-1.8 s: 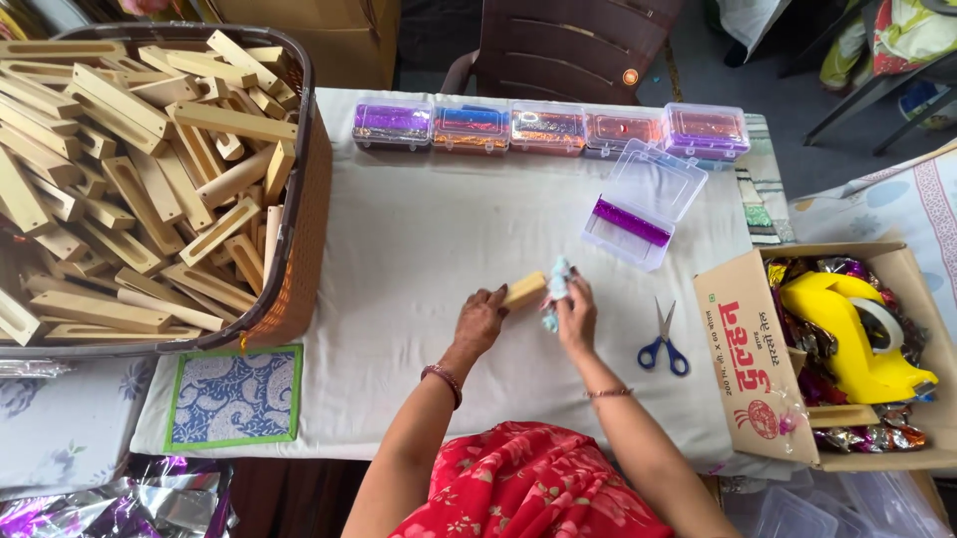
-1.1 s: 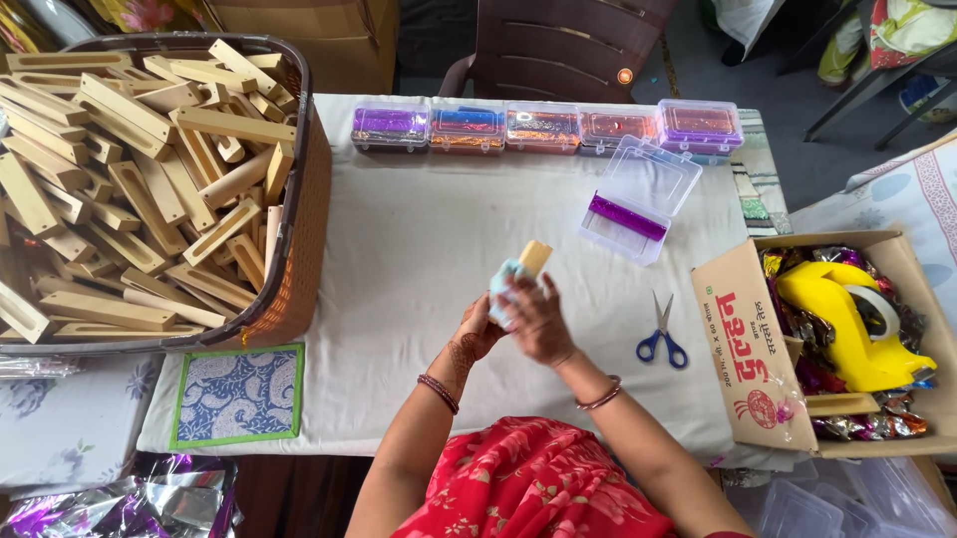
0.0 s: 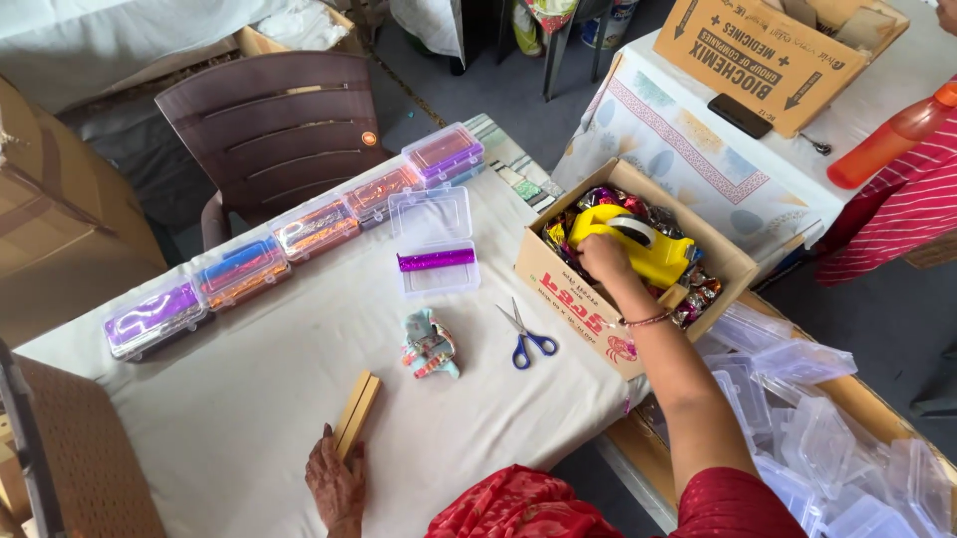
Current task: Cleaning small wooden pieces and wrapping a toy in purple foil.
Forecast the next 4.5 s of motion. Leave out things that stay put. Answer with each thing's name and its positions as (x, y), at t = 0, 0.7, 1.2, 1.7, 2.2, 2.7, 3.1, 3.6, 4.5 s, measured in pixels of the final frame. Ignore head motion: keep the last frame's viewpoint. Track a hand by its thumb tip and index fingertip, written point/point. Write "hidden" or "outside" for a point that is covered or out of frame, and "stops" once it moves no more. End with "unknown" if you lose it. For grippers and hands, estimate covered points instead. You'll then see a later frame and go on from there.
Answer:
purple foil sheet: hidden hidden hidden (597, 255) (596, 257) (600, 265) (613, 276) (598, 268) (612, 279)
right hand: (580, 256)/(576, 251) (576, 252)/(579, 252) (571, 247)/(577, 246) (591, 227)/(583, 230) (593, 246)/(599, 237) (598, 222)/(602, 222) (613, 250)/(607, 238) (614, 267)/(615, 257) (617, 271)/(621, 259)

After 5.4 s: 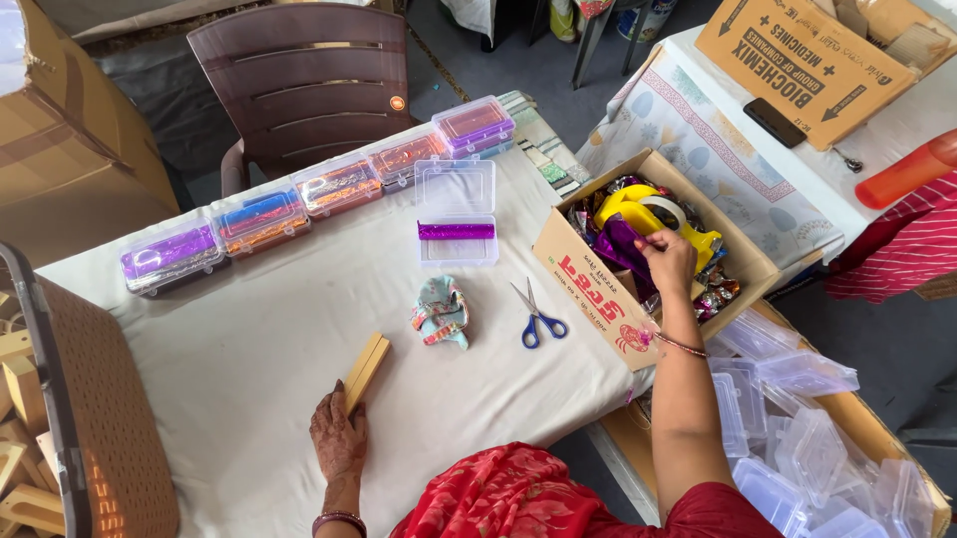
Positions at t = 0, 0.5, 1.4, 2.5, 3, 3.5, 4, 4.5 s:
pair of small wooden blocks: (363, 375) (359, 379) (359, 379) (359, 379) (359, 377) (212, 444) stops
purple foil sheet: (622, 248) (621, 254) (598, 305) (449, 384) (426, 434) (416, 335) (396, 369) (384, 379)
left hand: (361, 405)/(337, 383) (373, 408)/(339, 385) (544, 311)/(543, 307) (378, 425)/(378, 410) (348, 412)/(350, 384) (223, 463)/(196, 451) (351, 395)/(329, 372) (295, 421)/(294, 417)
right hand: (636, 242)/(647, 240) (640, 260)/(650, 263) (597, 310)/(595, 285) (471, 405)/(448, 350) (435, 441)/(413, 390) (408, 353)/(417, 300) (409, 372)/(417, 326) (434, 373)/(411, 347)

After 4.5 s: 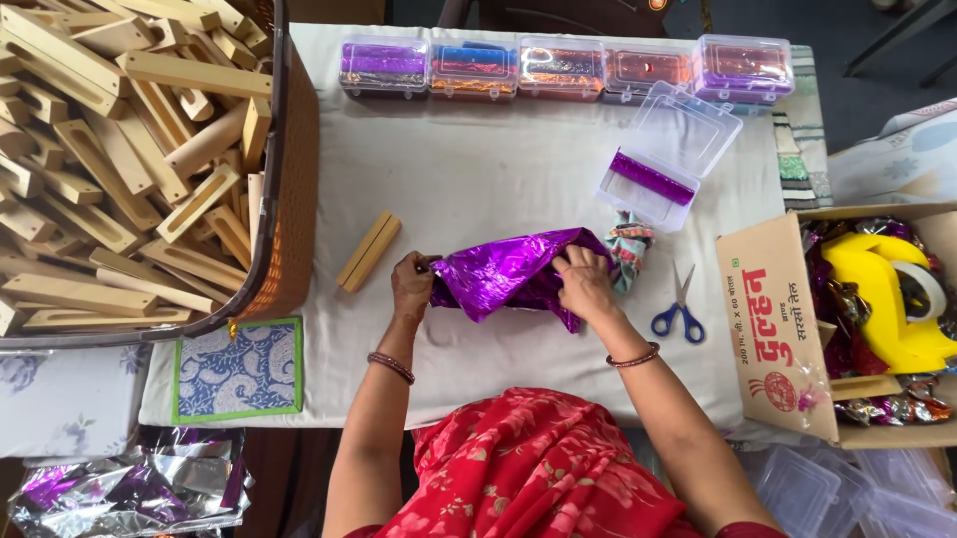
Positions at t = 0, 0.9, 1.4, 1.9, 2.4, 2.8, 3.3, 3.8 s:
purple foil sheet: (517, 275) (522, 293) (512, 310) (513, 274) (536, 285) (527, 290) (523, 275) (527, 279)
left hand: (430, 269)/(431, 266) (439, 244)/(442, 229) (441, 254)/(471, 223) (470, 239)/(419, 217) (490, 276)/(489, 263) (461, 260)/(454, 247) (461, 261)/(440, 223) (471, 266)/(453, 252)
right hand: (562, 293)/(554, 260) (539, 290)/(517, 267) (531, 283)/(510, 265) (525, 254)/(547, 209) (537, 260)/(549, 225) (540, 261)/(557, 238) (552, 259)/(564, 244) (533, 267)/(545, 240)

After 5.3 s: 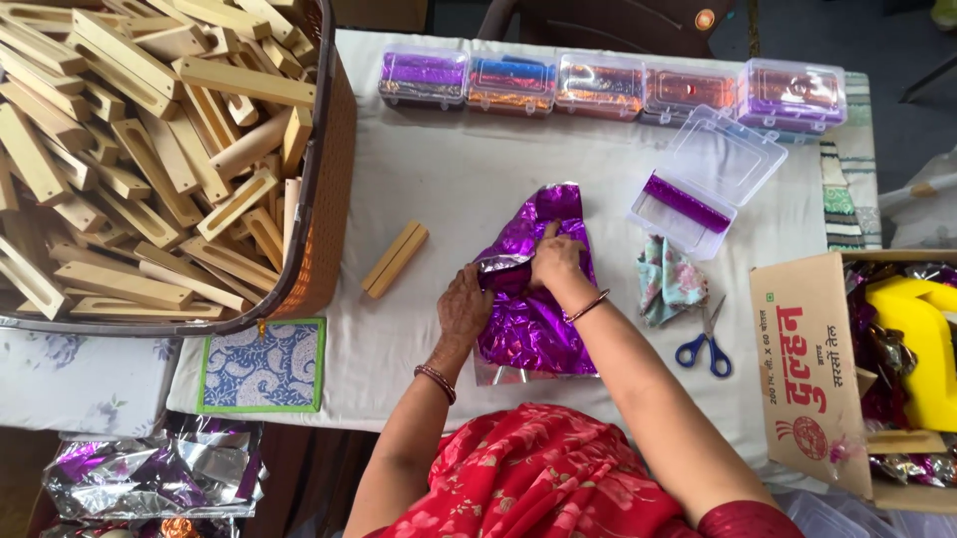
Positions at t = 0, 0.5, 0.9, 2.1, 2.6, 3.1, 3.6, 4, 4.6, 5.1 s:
purple foil sheet: (535, 287) (535, 297) (538, 287) (542, 286) (539, 287) (542, 289) (548, 286) (539, 285) (550, 300) (551, 300)
blue-handled scissors: (706, 338) (706, 338) (706, 338) (729, 352) (691, 412) (658, 403) (645, 378) (667, 341) (578, 281) (615, 268)
left hand: (484, 288)/(477, 269) (524, 293)/(504, 246) (509, 318)/(493, 240) (514, 309)/(514, 237) (521, 310)/(511, 239) (518, 315)/(508, 242) (526, 276)/(521, 240) (517, 302)/(522, 242) (517, 322)/(519, 247) (530, 283)/(521, 252)
right hand: (528, 292)/(545, 239) (528, 289)/(524, 231) (549, 295)/(565, 218) (711, 370)/(754, 373) (684, 434)/(715, 420) (646, 435)/(691, 424) (630, 406)/(658, 389) (651, 361)/(659, 348) (563, 300)/(561, 304) (603, 284)/(592, 278)

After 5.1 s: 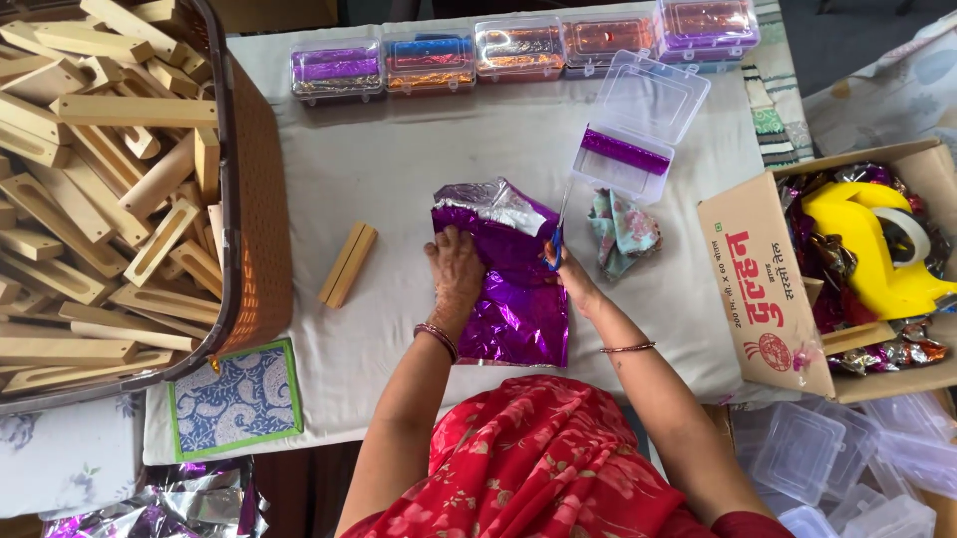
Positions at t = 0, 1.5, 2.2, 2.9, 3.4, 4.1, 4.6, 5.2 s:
purple foil sheet: (504, 275) (497, 290) (498, 288) (497, 288) (497, 289) stops
blue-handled scissors: (559, 232) (607, 367) (614, 364) (602, 342) (595, 333) (598, 342) (588, 325) (587, 320)
left hand: (480, 262)/(465, 234) (529, 294)/(506, 264) (536, 298)/(510, 260) (531, 297)/(508, 259) (531, 298)/(505, 263) (537, 305)/(506, 262) (539, 317)/(508, 264) (540, 319)/(505, 263)
right hand: (550, 249)/(541, 246) (601, 393)/(636, 380) (611, 390)/(645, 377) (595, 366)/(631, 365) (594, 357)/(620, 353) (588, 361)/(623, 355) (588, 345)/(613, 340) (588, 343)/(611, 338)

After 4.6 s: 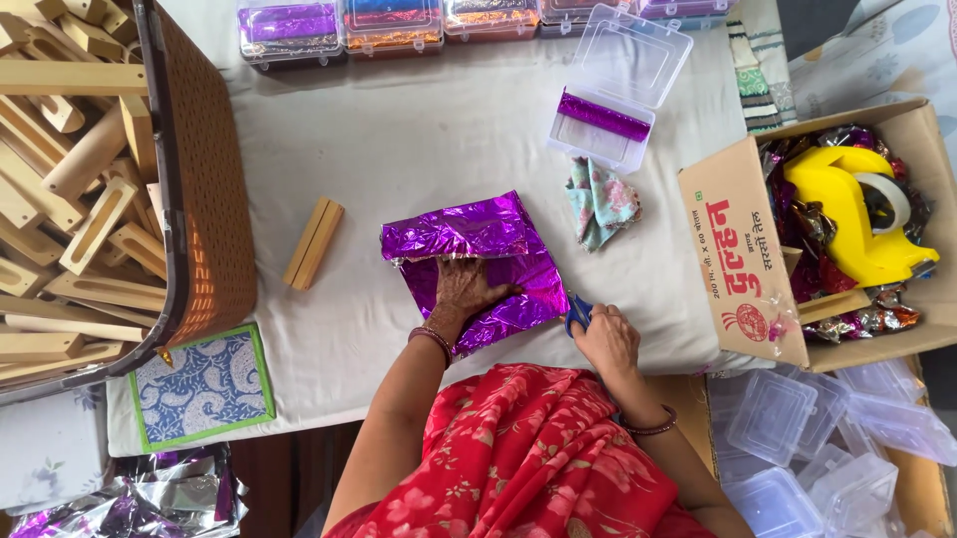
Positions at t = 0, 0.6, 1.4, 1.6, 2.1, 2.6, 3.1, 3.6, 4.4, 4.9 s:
blue-handled scissors: (571, 300) (569, 295) (555, 273) (567, 283) (558, 272) (555, 263) (555, 255) (548, 246) stops
left hand: (520, 293)/(489, 239) (521, 295)/(485, 237) (522, 294)/(482, 239) (520, 292)/(485, 235) (521, 294)/(484, 234) (522, 293)/(481, 225) (505, 263)/(469, 191) (511, 268)/(470, 187) (514, 236)/(468, 189) (512, 243)/(496, 181)
right hand: (570, 320)/(596, 314) (571, 319)/(594, 312) (558, 296)/(583, 288) (568, 307)/(596, 300) (565, 295)/(587, 289) (561, 286)/(580, 281) (559, 278)/(578, 272) (571, 260)/(572, 264) (547, 270)/(581, 253) (550, 270)/(576, 259)

